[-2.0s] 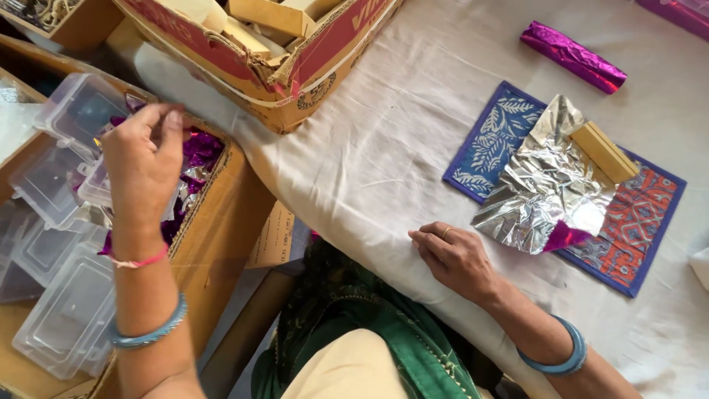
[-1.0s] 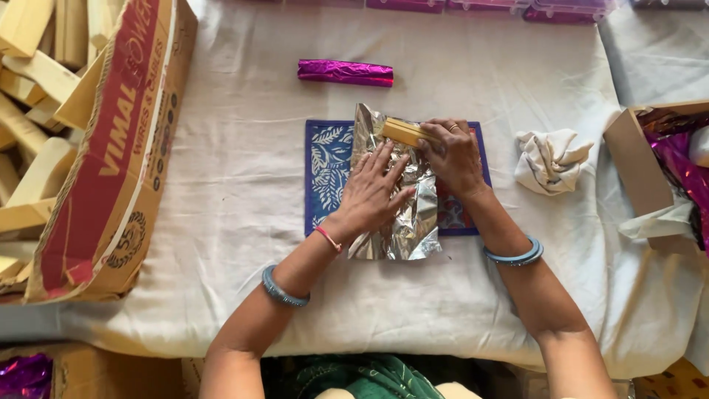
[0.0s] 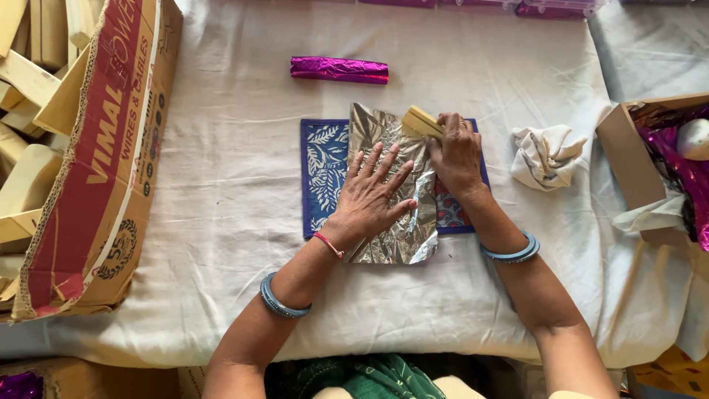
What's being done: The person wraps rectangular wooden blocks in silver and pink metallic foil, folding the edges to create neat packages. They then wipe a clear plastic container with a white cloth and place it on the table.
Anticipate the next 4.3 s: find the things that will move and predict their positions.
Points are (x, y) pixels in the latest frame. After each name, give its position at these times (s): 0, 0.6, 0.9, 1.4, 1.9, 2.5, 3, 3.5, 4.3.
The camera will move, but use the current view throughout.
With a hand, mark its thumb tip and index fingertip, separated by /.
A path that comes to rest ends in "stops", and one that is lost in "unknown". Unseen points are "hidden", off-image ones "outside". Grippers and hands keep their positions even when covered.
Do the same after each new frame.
wooden blocks bundle: (424, 124) (367, 174) (373, 161) (386, 136) (392, 141) (388, 137) (396, 146) (395, 151) (402, 154)
silver and pink foil sheet: (394, 191) (390, 201) (394, 202) (393, 199) (391, 199) (395, 197) (395, 195) (396, 197) (388, 173)
left hand: (417, 204)/(412, 161) (408, 203)/(405, 180) (411, 204)/(398, 177) (403, 181)/(386, 159) (357, 135)/(344, 106) (360, 128)/(355, 111) (359, 125)/(361, 121) (359, 121)/(362, 120) (372, 148)/(376, 138)
right hand: (426, 136)/(438, 124) (378, 187)/(379, 165) (379, 172)/(379, 150) (399, 142)/(395, 122) (414, 131)/(414, 111) (408, 139)/(409, 131) (406, 153)/(404, 135) (422, 142)/(423, 113) (435, 148)/(435, 138)

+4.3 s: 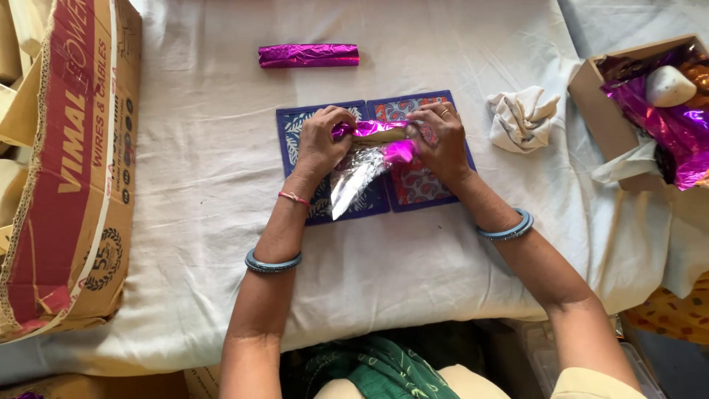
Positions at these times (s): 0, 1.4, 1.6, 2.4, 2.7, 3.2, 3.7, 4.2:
silver and pink foil sheet: (368, 157) (363, 179) (359, 181) (365, 182) (369, 181) (374, 178) stops
left hand: (350, 135)/(352, 124) (337, 146)/(341, 138) (335, 144)/(339, 138) (330, 150)/(334, 148) (346, 134)/(334, 123) (357, 150)/(358, 127) (358, 154)/(358, 128) (352, 151)/(345, 123)
right hand: (411, 129)/(410, 118) (409, 152)/(410, 150) (404, 159)/(404, 157) (390, 152)/(395, 132) (392, 151)/(396, 131) (394, 152)/(398, 128) (398, 146)/(397, 123) (397, 146)/(397, 124)

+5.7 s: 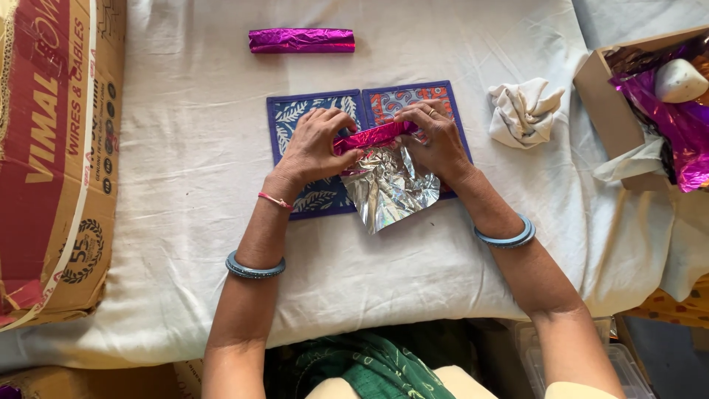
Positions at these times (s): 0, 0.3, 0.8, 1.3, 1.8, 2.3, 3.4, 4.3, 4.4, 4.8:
silver and pink foil sheet: (385, 168) (387, 168) (390, 168) (389, 166) (387, 160) (385, 154) (375, 153) (374, 143) (373, 143) (379, 140)
left hand: (354, 158)/(350, 131) (356, 149)/(352, 134) (359, 159)/(363, 136) (366, 156)/(353, 140) (361, 158)/(354, 139) (362, 146)/(361, 128) (316, 154)/(314, 148) (330, 140)/(329, 135) (319, 142)/(314, 142) (366, 144)/(354, 122)
right hand: (399, 140)/(398, 119) (396, 142)/(399, 123) (395, 142)/(402, 136) (394, 142)/(391, 115) (394, 145)/(392, 119) (402, 140)/(399, 122) (396, 142)/(393, 118) (401, 137)/(401, 118) stops

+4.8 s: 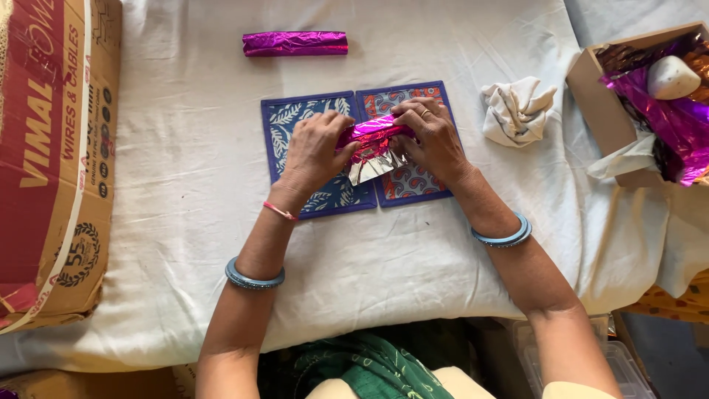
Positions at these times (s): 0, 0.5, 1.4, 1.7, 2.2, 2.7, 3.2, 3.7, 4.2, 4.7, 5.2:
silver and pink foil sheet: (374, 142) (379, 141) (382, 141) (379, 141) (381, 127) (386, 103) (397, 62) (395, 43) (403, 43) stops
left hand: (362, 146)/(350, 124) (356, 149)/(355, 128) (356, 153)/(357, 133) (356, 153)/(358, 120) (340, 133)/(328, 96) (343, 138)/(334, 108) (343, 137)/(335, 119) (343, 135)/(335, 119) (342, 134)/(337, 116) (339, 132)/(334, 114) (334, 133)/(329, 115)
right hand: (398, 138)/(398, 123) (394, 140)/(397, 124) (391, 154)/(390, 131) (388, 152)/(389, 131) (399, 138)/(400, 116) (406, 115)/(412, 94) (415, 72)/(423, 52) (414, 59)/(423, 34) (426, 54)/(473, 13) (436, 93)/(452, 75) (433, 94)/(444, 83)

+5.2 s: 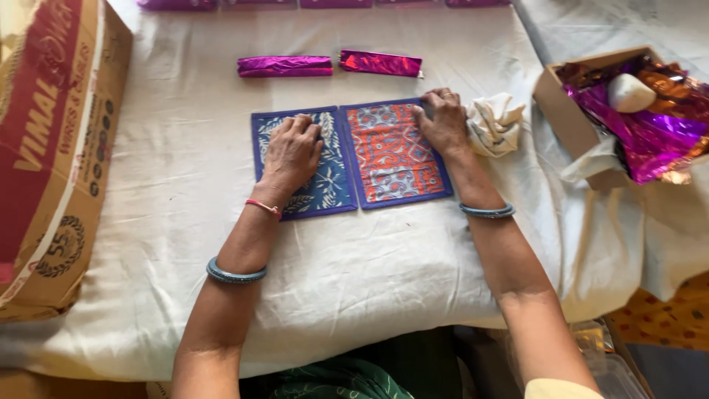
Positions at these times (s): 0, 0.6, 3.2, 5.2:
right hand: (413, 109)/(422, 99) (422, 113)/(431, 108) (467, 129)/(488, 98) unknown

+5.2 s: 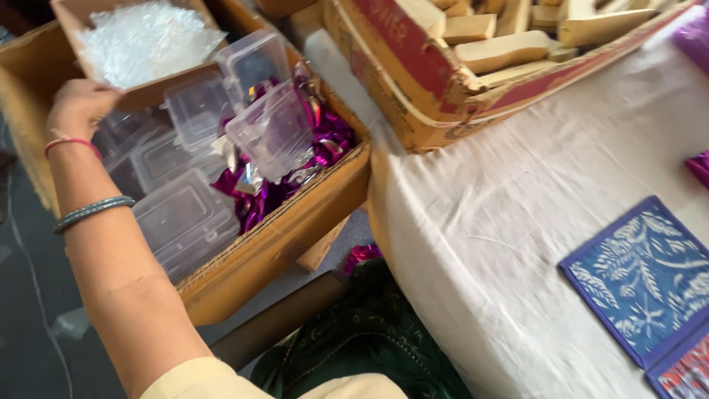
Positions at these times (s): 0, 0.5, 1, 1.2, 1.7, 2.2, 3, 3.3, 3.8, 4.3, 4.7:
left hand: (120, 91)/(112, 95) (189, 101)/(181, 108) (312, 74)/(304, 50) (517, 157)/(543, 113) outside outside outside outside (641, 391)/outside (643, 390)/outside (638, 387)/outside

